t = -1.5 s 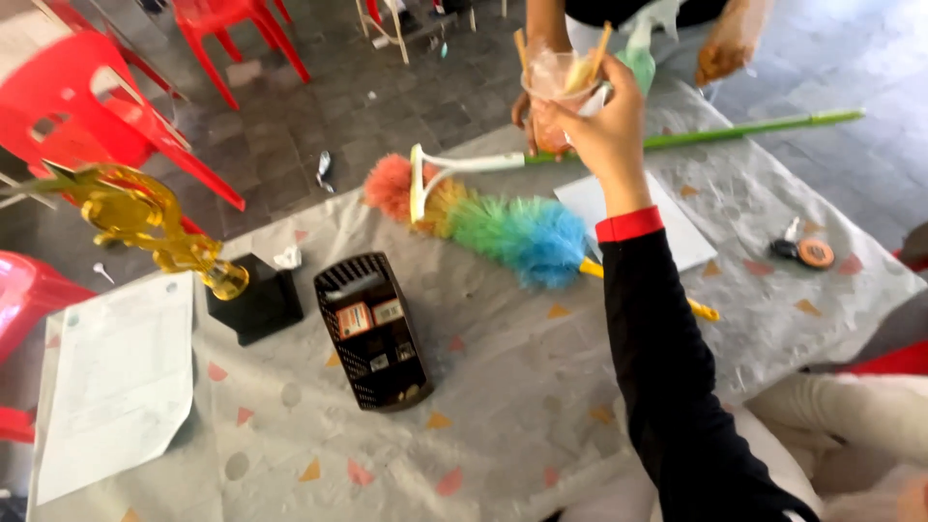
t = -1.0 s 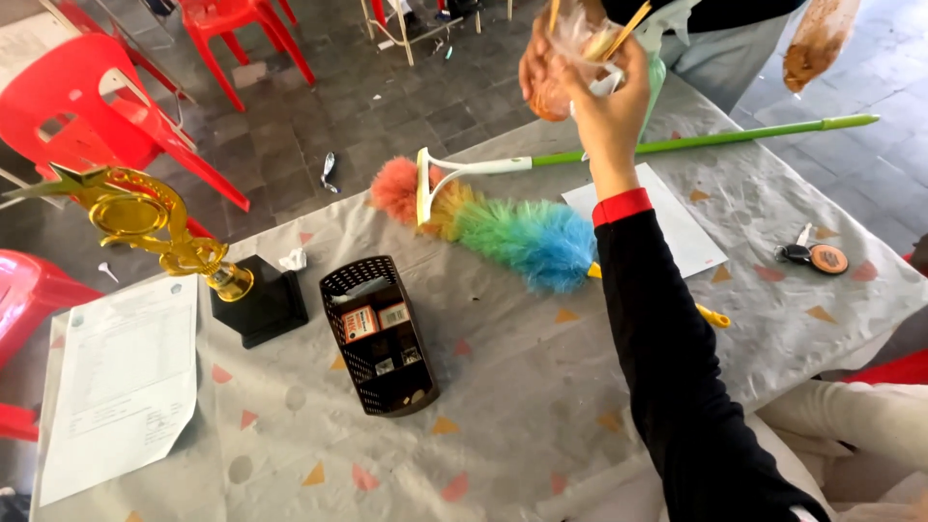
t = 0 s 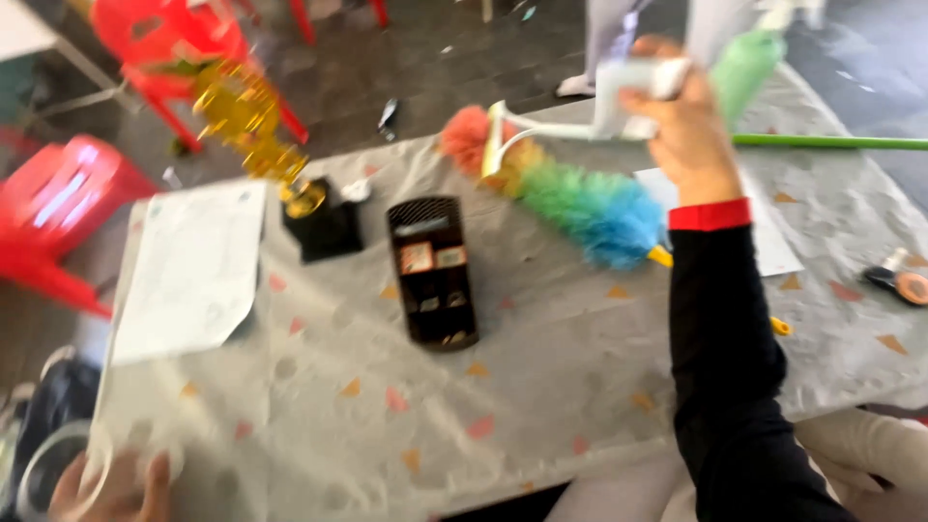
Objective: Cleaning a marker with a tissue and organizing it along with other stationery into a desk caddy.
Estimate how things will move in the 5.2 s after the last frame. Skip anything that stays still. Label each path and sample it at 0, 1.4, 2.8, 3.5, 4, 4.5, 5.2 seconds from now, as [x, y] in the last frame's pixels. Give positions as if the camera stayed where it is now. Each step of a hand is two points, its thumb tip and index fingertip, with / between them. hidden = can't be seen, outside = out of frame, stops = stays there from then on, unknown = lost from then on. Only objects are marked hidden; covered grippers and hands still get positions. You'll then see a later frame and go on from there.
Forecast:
gold trophy with black base: [283, 167] [283, 167] [180, 196] [73, 223] [81, 222] [103, 205] [88, 237]
folded white tissue: [638, 93] [479, 213] stops
left hand: [161, 455]/[136, 447] [243, 330]/[220, 309] [257, 227]/[197, 217] [165, 243]/[90, 241] [174, 251]/[107, 244] [198, 244]/[130, 237] [331, 221]/[324, 204]
right hand: [618, 93]/[631, 53] [480, 194]/[483, 183] [473, 198]/[477, 187] [469, 200]/[474, 189] [471, 203]/[474, 190] [471, 205]/[475, 192] [469, 211]/[476, 190]

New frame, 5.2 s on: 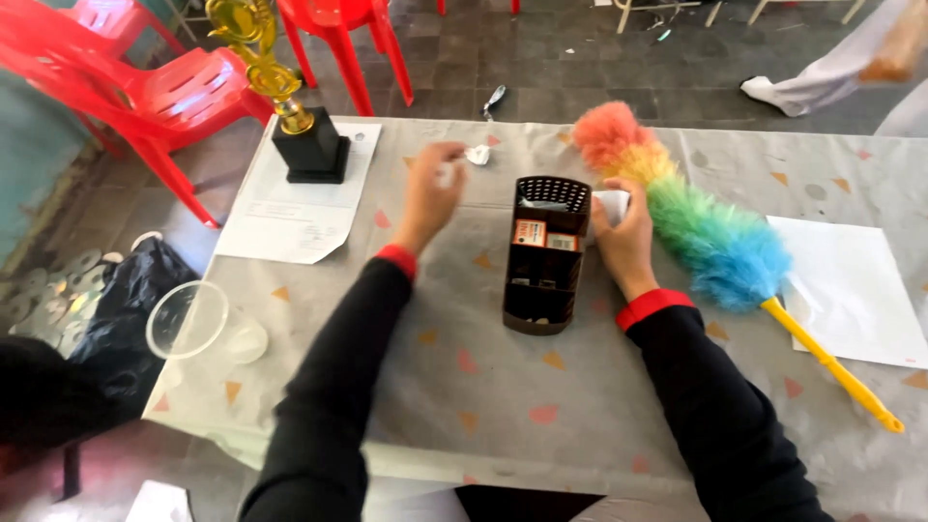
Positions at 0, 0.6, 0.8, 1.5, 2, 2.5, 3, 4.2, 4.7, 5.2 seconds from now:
dark perforated desk caddy: [545, 255] [545, 255] [545, 255] [545, 255] [545, 255] [545, 255] [545, 255] [509, 228] [509, 233] [510, 212]
folded white tissue: [609, 207] [611, 203] [612, 202] [611, 205] [608, 207] [608, 207] [608, 211] [543, 174] [552, 209] [554, 204]
small crumpled white paper: [477, 154] [443, 147] [435, 154] [452, 176] [557, 222] [548, 273] hidden hidden hidden hidden
left hand: [457, 169]/[458, 150] [442, 144]/[442, 137] [431, 153]/[428, 143] [445, 182]/[445, 175] [538, 219]/[546, 217] [529, 297]/[547, 277] [565, 295]/[541, 228] [510, 261]/[484, 178] [494, 257]/[453, 165] [481, 238]/[469, 194]
right hand: [594, 201]/[609, 182] [597, 199]/[609, 181] [596, 199]/[609, 181] [602, 198]/[610, 182] [598, 201]/[608, 185] [597, 202]/[608, 187] [599, 202]/[611, 185] [574, 217]/[549, 180] [601, 200]/[547, 199] [566, 213]/[541, 241]

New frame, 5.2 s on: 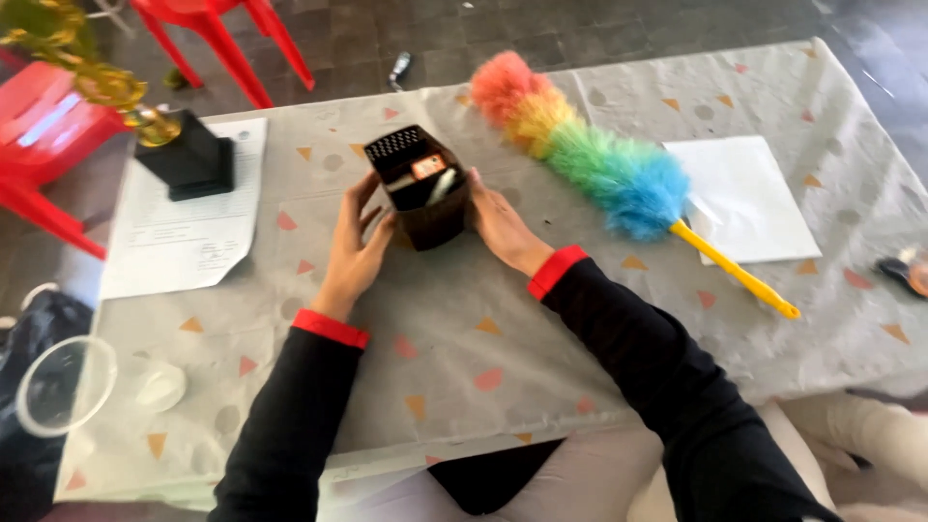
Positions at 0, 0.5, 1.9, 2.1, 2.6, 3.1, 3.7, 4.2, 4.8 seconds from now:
dark perforated desk caddy: [420, 186] [438, 190] [412, 184] [410, 185] [437, 214] [438, 196] [425, 186] stops
folded white tissue: [459, 169] [458, 163] [449, 157] [447, 175] [481, 144] [507, 160] stops
white marker pen: [442, 186] [442, 186] [442, 186] [442, 186] [442, 186] [442, 186] [442, 186] [407, 182] [370, 178]
left hand: [394, 218]/[372, 174] [450, 233]/[401, 182] [419, 233]/[397, 179] [416, 231]/[396, 178] [423, 264]/[418, 202] [403, 230]/[389, 186] [354, 190]/[351, 167] [376, 188]/[380, 175] [367, 175]/[375, 167]
right hand: [478, 176]/[461, 208] [473, 191]/[458, 143] [455, 215]/[458, 166] [454, 218]/[452, 168] [498, 175]/[489, 146] [503, 166]/[501, 155] [499, 171]/[508, 169] stops

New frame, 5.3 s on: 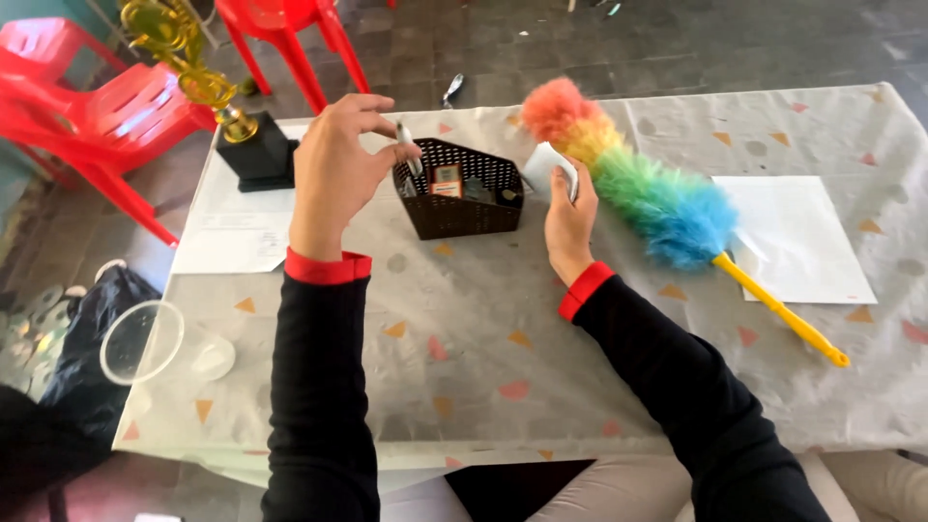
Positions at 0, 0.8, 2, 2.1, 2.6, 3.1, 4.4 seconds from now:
folded white tissue: [550, 170] [565, 151] [589, 174] [598, 183] [594, 183] [597, 182] [580, 141]
white marker pen: [409, 148] [529, 105] [563, 141] [566, 142] [575, 127] [546, 116] [552, 118]
left hand: [418, 147]/[391, 135] [534, 105]/[527, 83] [568, 127]/[562, 98] [568, 133]/[565, 117] [553, 126]/[546, 44] [510, 100]/[515, 60] [561, 124]/[563, 92]
right hand: [559, 167]/[554, 159] [556, 178]/[555, 96] [573, 171]/[589, 127] [574, 172]/[592, 130] [574, 162]/[587, 115] [585, 163]/[594, 125] [625, 127]/[592, 98]

